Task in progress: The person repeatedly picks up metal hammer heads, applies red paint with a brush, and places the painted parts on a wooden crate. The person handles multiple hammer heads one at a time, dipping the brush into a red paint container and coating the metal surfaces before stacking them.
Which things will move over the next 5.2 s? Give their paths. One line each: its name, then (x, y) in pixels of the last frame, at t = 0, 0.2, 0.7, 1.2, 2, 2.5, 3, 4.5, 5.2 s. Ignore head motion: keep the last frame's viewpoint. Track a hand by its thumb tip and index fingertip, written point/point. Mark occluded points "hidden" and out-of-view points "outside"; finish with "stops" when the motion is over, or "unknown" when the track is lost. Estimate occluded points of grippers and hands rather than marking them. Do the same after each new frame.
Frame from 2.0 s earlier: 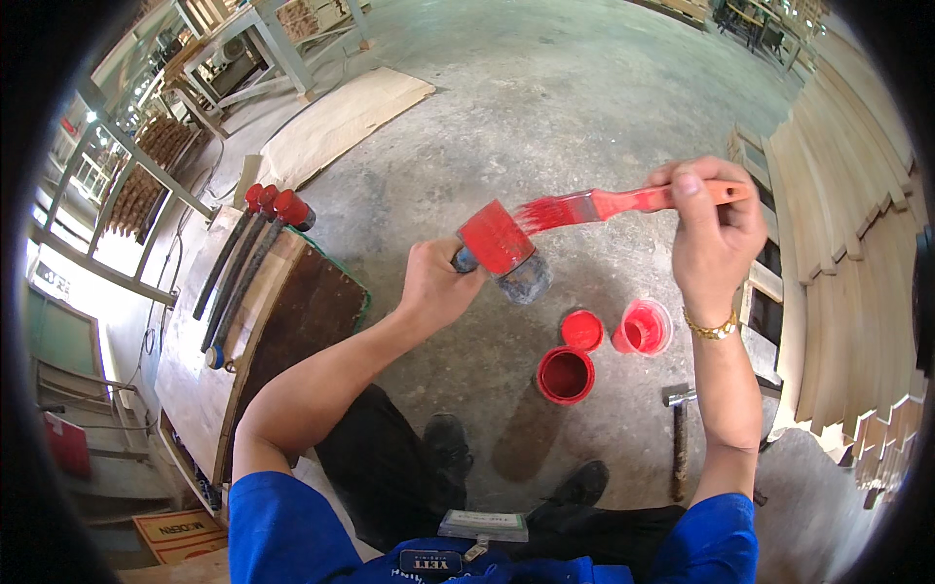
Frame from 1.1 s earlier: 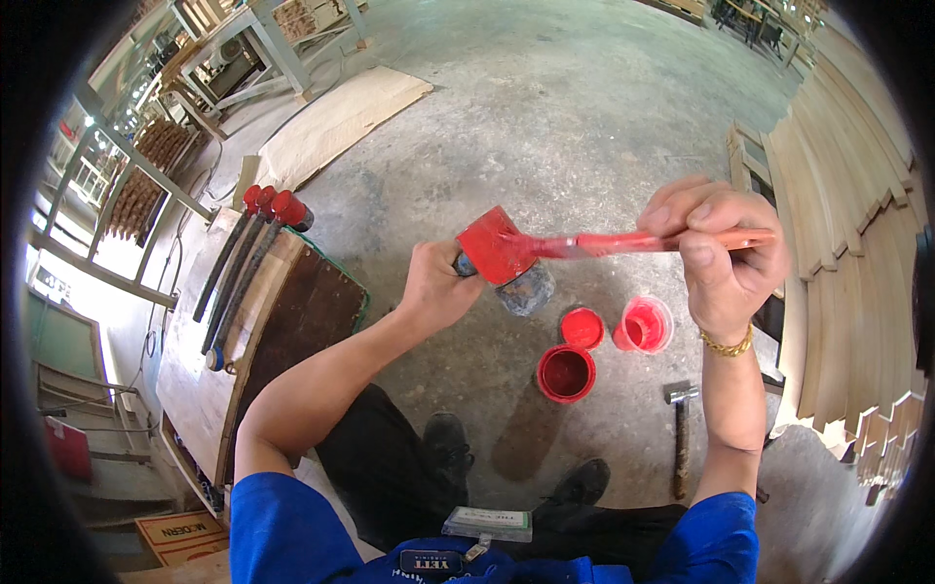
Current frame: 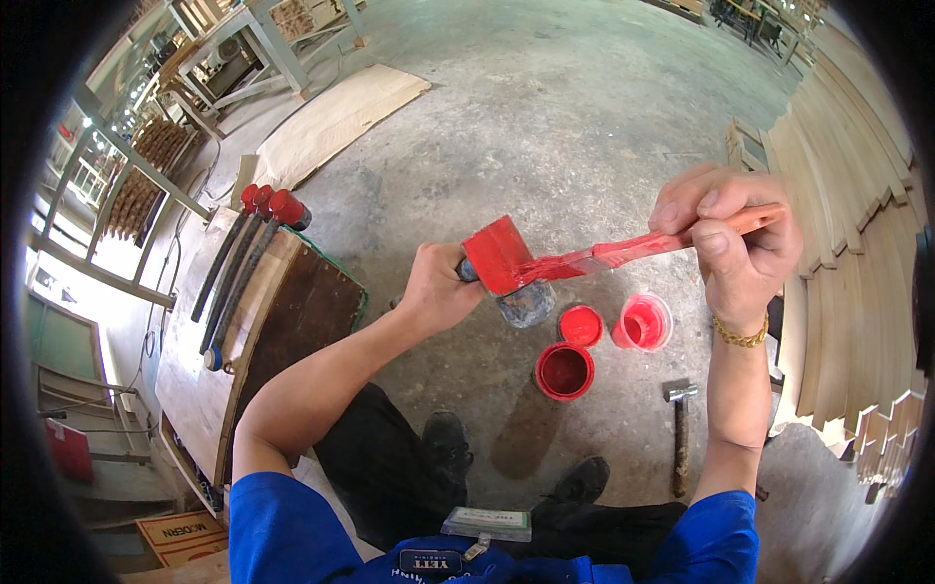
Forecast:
hammer with red-painted head: (503, 264) (503, 265) (504, 268) (484, 298) (476, 293) (497, 314) (544, 339) (566, 352) (559, 350)
red paintbrush: (640, 247) (646, 245) (646, 244) (700, 207) (583, 373) (604, 358) (626, 362) (635, 371) (618, 382)
left hand: (492, 275)/(483, 271) (492, 276)/(483, 272) (494, 278)/(483, 274) (504, 280)/(484, 275) (482, 320)/(474, 315) (483, 344)/(480, 334) (516, 360)/(514, 345) (541, 370)/(545, 358) (535, 369)/(535, 359)
right hand: (711, 226)/(724, 200) (716, 225)/(730, 202) (699, 238)/(719, 208) (810, 202)/(805, 173) (588, 384)/(588, 377) (629, 349)/(629, 348) (676, 358)/(672, 356) (657, 374)/(665, 367) (627, 387)/(642, 384)

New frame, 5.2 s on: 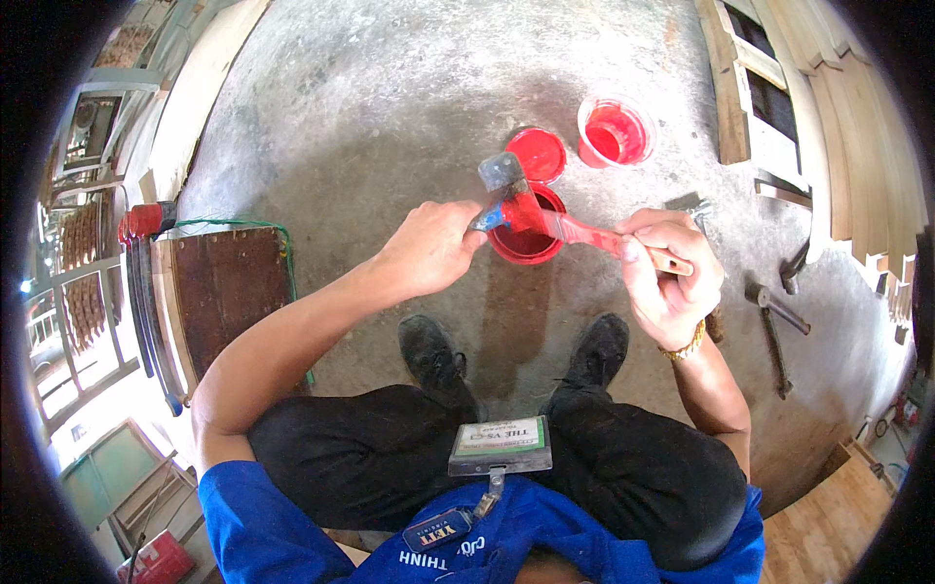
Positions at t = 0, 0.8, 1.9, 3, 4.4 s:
hammer with red-painted head: (505, 201) (501, 146) (505, 150) (515, 151) (521, 155)
red paintbrush: (596, 237) (598, 182) (602, 195) (594, 197) (638, 179)
left hand: (480, 238)/(477, 224) (504, 160)/(513, 184) (484, 157)/(512, 192) (480, 164)/(517, 199) (481, 164)/(519, 197)
right hand: (615, 240)/(638, 233) (626, 216)/(636, 206) (617, 216)/(624, 207) (625, 223)/(630, 215) (653, 208)/(663, 198)

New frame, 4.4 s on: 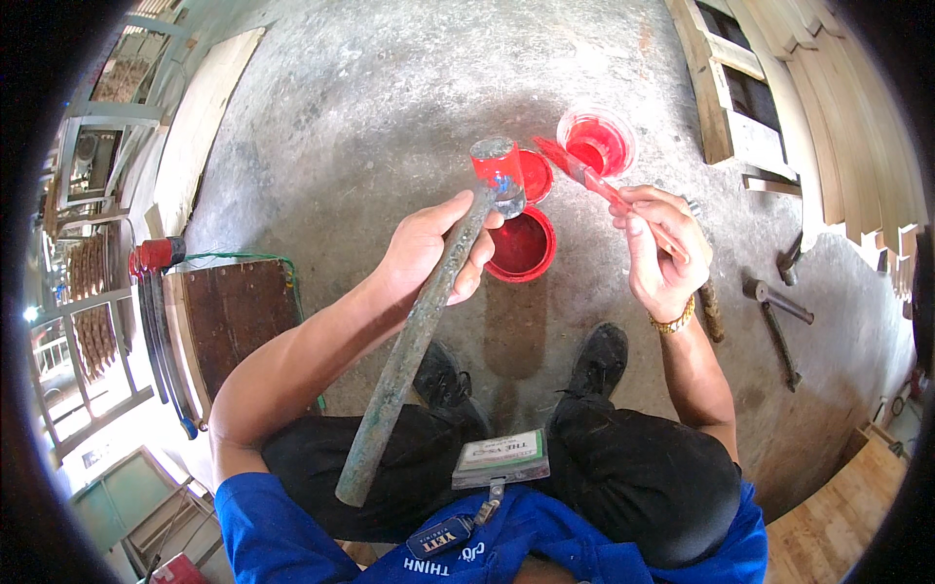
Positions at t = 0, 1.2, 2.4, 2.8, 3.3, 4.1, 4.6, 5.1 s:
hammer with red-painted head: (497, 181) (469, 151) (462, 157) (472, 147) (469, 145) (476, 149) (469, 145) (466, 145)
red paintbrush: (606, 191) (563, 218) (582, 194) (569, 173) (549, 213) (603, 120) (564, 168) (549, 214)
right hand: (624, 217)/(632, 207) (601, 242)/(612, 230) (592, 225)/(603, 211) (589, 197)/(602, 188) (579, 221)/(596, 216) (628, 126)/(642, 129) (578, 179)/(599, 178) (577, 220)/(594, 218)

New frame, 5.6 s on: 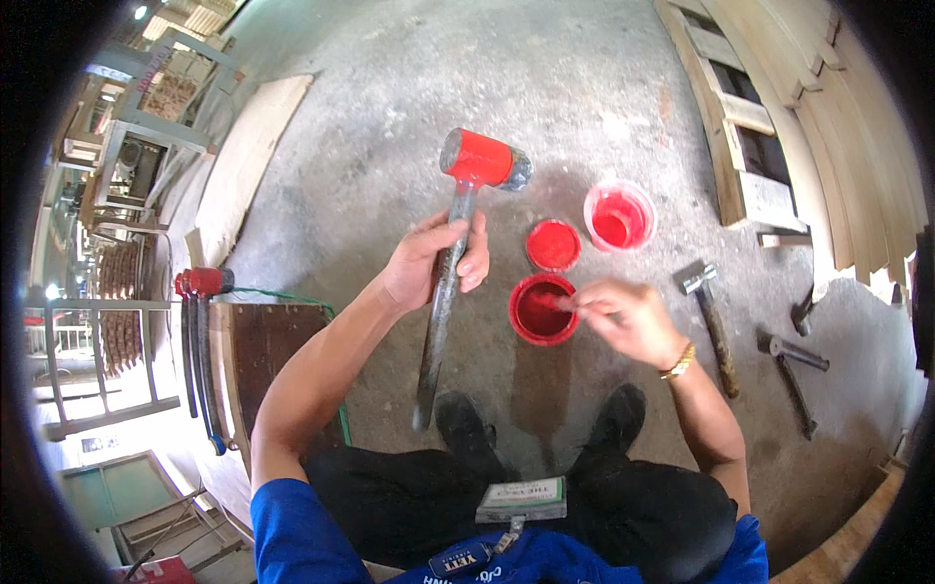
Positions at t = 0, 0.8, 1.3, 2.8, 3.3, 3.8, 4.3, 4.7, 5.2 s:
hammer with red-painted head: (475, 166) (505, 248) (513, 269) (499, 273) (520, 269) (530, 269) (533, 278) (532, 281) (534, 289)
red paintbrush: (565, 304) (613, 258) (556, 294) (579, 275) (621, 272) (651, 264) (586, 307) (620, 291) (603, 295)
left hand: (464, 221)/(479, 230) (442, 255)/(451, 248) (460, 276)/(464, 269) (449, 287)/(449, 279) (465, 290)/(465, 268) (471, 296)/(471, 266) (481, 302)/(480, 275) (477, 302)/(477, 277) (475, 308)/(477, 280)
right hand: (588, 308)/(589, 304) (675, 257)/(678, 248) (572, 294)/(575, 284) (609, 271)/(615, 267) (664, 265)/(666, 261) (693, 263)/(694, 262) (598, 335)/(613, 320) (638, 323)/(651, 305) (625, 332)/(634, 312)

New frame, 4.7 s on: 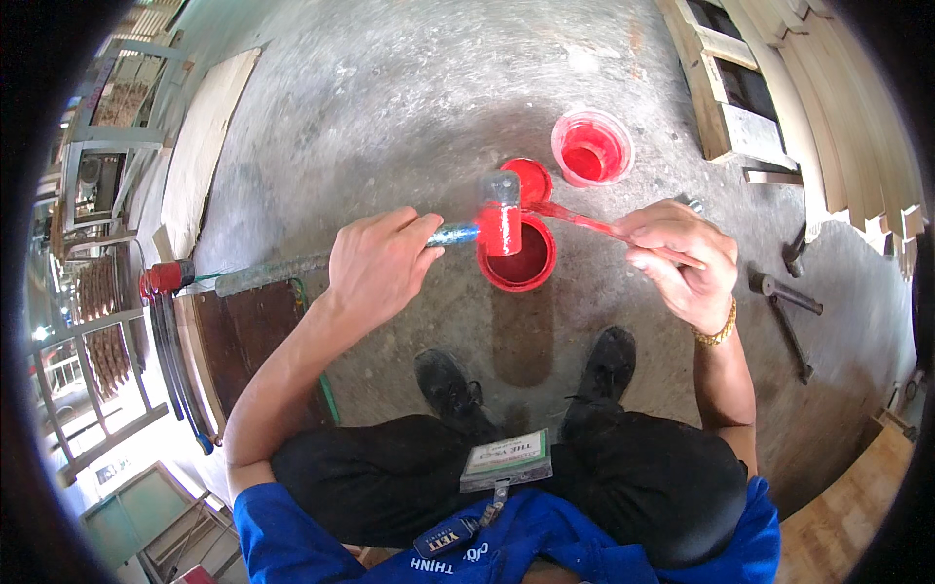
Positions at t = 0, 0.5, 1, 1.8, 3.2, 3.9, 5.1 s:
hammer with red-painted head: (497, 223) (500, 231) (510, 238) (500, 233) (505, 240) (513, 240) (493, 178)
red paintbrush: (596, 225) (577, 232) (609, 234) (665, 226) (632, 262) (651, 232) (599, 180)
left hand: (437, 252)/(434, 225) (437, 259)/(435, 228) (440, 266)/(443, 228) (439, 262)/(439, 224) (442, 264)/(445, 230) (448, 269)/(449, 235) (462, 231)/(465, 244)
right hand: (620, 261)/(634, 240) (606, 273)/(614, 249) (660, 259)/(668, 237) (745, 233)/(742, 213) (704, 307)/(710, 279) (727, 253)/(725, 233) (667, 183)/(665, 162)

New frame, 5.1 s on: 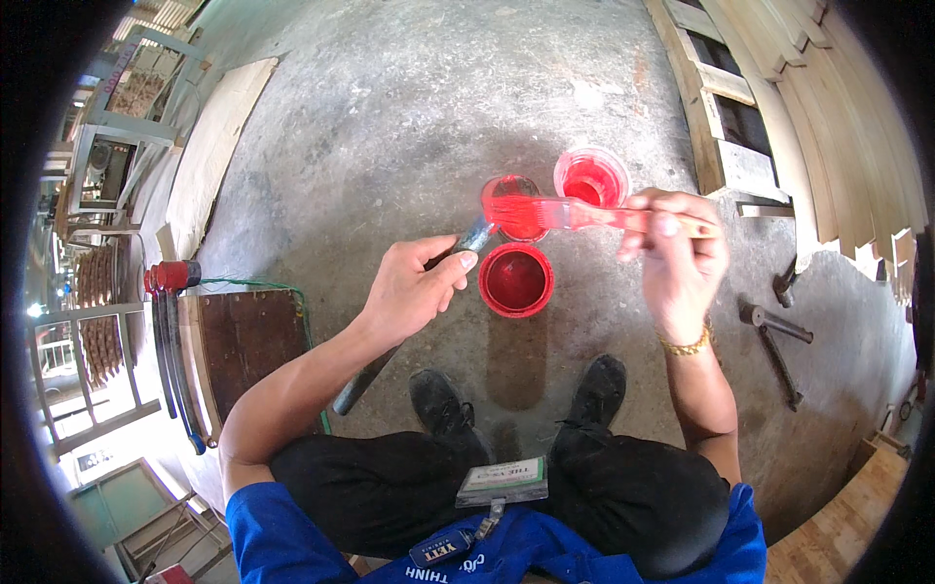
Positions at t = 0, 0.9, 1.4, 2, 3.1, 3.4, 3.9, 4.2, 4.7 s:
red paintbrush: (599, 216) (593, 201) (597, 234) (609, 226) (629, 219) (614, 236) (623, 234) stops
right hand: (661, 220)/(660, 201) (643, 221)/(646, 206) (651, 246)/(651, 233) (657, 243)/(653, 230) (695, 226)/(694, 214) (670, 239)/(668, 228) (670, 237)/(671, 225) (671, 239)/(670, 227) (692, 236)/(690, 225)

